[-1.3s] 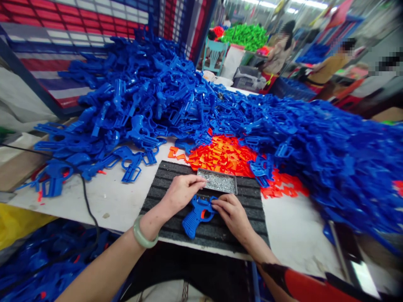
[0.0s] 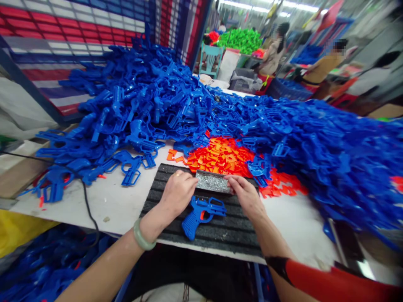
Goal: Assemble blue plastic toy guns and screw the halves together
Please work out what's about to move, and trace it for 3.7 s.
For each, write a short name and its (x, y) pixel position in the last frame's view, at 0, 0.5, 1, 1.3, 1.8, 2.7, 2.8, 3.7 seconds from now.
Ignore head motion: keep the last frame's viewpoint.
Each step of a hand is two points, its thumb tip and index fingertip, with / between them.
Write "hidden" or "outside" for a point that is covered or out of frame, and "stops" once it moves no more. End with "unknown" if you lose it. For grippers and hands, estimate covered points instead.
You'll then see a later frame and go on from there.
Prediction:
blue toy gun with orange trigger: (200, 211) (200, 211) (200, 211) (200, 211) (200, 211) (209, 208) (209, 208) (206, 210)
red electric screwdriver: (331, 281) (331, 281) (331, 281) (331, 281) (338, 283) (283, 219) (293, 228) (302, 240)
left hand: (196, 184)/(198, 185) (205, 178)/(202, 182) (207, 179)/(203, 181) (209, 175)/(203, 178) (204, 206)/(205, 206) (208, 220)/(210, 222) (209, 220)/(211, 221) (209, 225)/(210, 211)
right hand: (228, 179)/(223, 179) (228, 204)/(228, 204) (224, 207)/(223, 209) (223, 208)/(221, 208) (325, 270)/(328, 245) (240, 204)/(248, 201) (247, 206)/(256, 199) (255, 222)/(261, 206)

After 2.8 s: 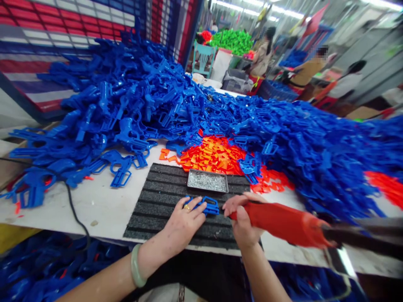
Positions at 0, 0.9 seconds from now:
red electric screwdriver: (282, 222) (291, 233)
left hand: (203, 218)/(205, 219) (203, 223)/(204, 209)
right hand: (239, 203)/(248, 195) (247, 218)/(253, 202)

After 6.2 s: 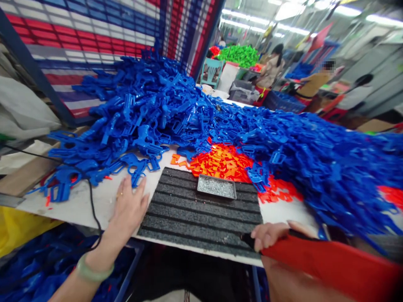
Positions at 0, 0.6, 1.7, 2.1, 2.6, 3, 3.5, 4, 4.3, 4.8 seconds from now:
red electric screwdriver: (327, 262) (301, 278) stops
blue toy gun half, inner shell: (134, 165) (188, 206) (211, 213) (211, 213) (205, 206) (205, 205) (205, 205) (203, 208) (205, 211) (214, 212)
orange plastic trigger: hidden hidden (221, 182) (210, 208) (204, 216) (204, 213) stops
left hand: (149, 194)/(148, 181) (204, 235)/(205, 218) (214, 191)/(212, 182) (211, 206)/(212, 206) (203, 224)/(209, 216) (203, 222)/(206, 216) (199, 221)/(204, 216) (200, 221)/(203, 209) (198, 232)/(200, 212) (209, 202)/(213, 189)
right hand: (355, 282)/(293, 227) (214, 211)/(207, 209) (222, 185)/(221, 185) (218, 207)/(210, 203) (210, 217)/(206, 215) (208, 215)/(205, 213) (208, 215)/(206, 216) (207, 216)/(204, 213) (251, 186)/(252, 179) (256, 177)/(254, 167)

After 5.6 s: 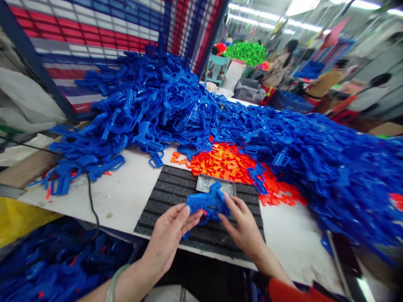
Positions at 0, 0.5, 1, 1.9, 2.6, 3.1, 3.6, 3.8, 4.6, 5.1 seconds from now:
blue toy gun half, cover shell: (208, 202) (196, 214) stops
left hand: (190, 208)/(193, 206) (188, 239)/(186, 218) (184, 236)/(188, 220) (185, 234)/(187, 217) (209, 182)/(207, 184) (210, 180)/(214, 182) (180, 212)/(182, 206) (175, 220)/(174, 222) (178, 227)/(184, 228) (183, 206)/(191, 197)
right hand: (223, 213)/(224, 193) (216, 221)/(207, 206) (213, 220)/(208, 204) (219, 212)/(221, 200) (220, 186)/(220, 187) (210, 207)/(204, 207) (194, 224)/(190, 220) (193, 222)/(190, 220) (219, 186)/(218, 188) (222, 186)/(219, 186)

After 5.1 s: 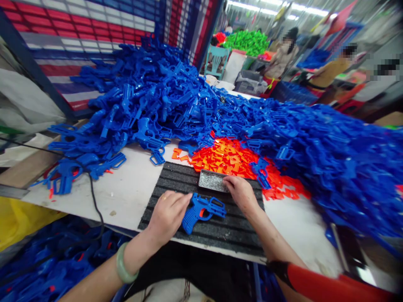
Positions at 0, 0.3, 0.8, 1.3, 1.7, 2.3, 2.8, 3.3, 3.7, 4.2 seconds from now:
left hand: (186, 203)/(194, 194) (210, 180)/(206, 181) (214, 176)/(211, 179) (199, 187)/(203, 182) (188, 197)/(189, 210) (187, 197)/(186, 197) (193, 196)/(193, 197) (194, 196)/(197, 198) (207, 180)/(205, 182) (210, 178)/(207, 181)
right hand: (224, 181)/(222, 182) (225, 179)/(221, 179) (225, 183)/(220, 180) (217, 203)/(215, 203) (213, 205)/(211, 205) (215, 203)/(211, 201) (221, 183)/(221, 186) (226, 180)/(223, 182) (223, 180)/(220, 180) (229, 207)/(228, 207)

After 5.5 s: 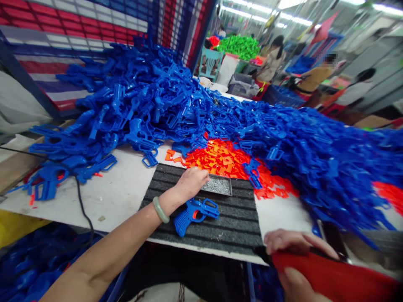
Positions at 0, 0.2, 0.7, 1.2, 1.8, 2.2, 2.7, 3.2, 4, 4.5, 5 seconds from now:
red electric screwdriver: (331, 275) (322, 241) (287, 221) (298, 236) hidden (306, 256) (263, 226) (276, 230) (246, 213) (218, 193) (238, 242)
blue toy gun half, cover shell: (193, 211) (193, 211) (203, 206) (204, 207) (201, 206) (202, 208) (195, 210) (196, 210) (194, 211) (190, 214) (192, 211)
left hand: (209, 178)/(207, 181) (207, 196)/(209, 197) (208, 220)/(214, 220) (206, 219)/(213, 219) (211, 229)/(218, 216) (204, 229)/(208, 212) (186, 232)/(194, 218) (185, 233)/(195, 218) (185, 233)/(195, 217) (185, 232)/(194, 217) (185, 233)/(194, 222)
right hand: (287, 261)/(307, 236) (266, 222)/(281, 204) (243, 207)/(256, 198) unknown

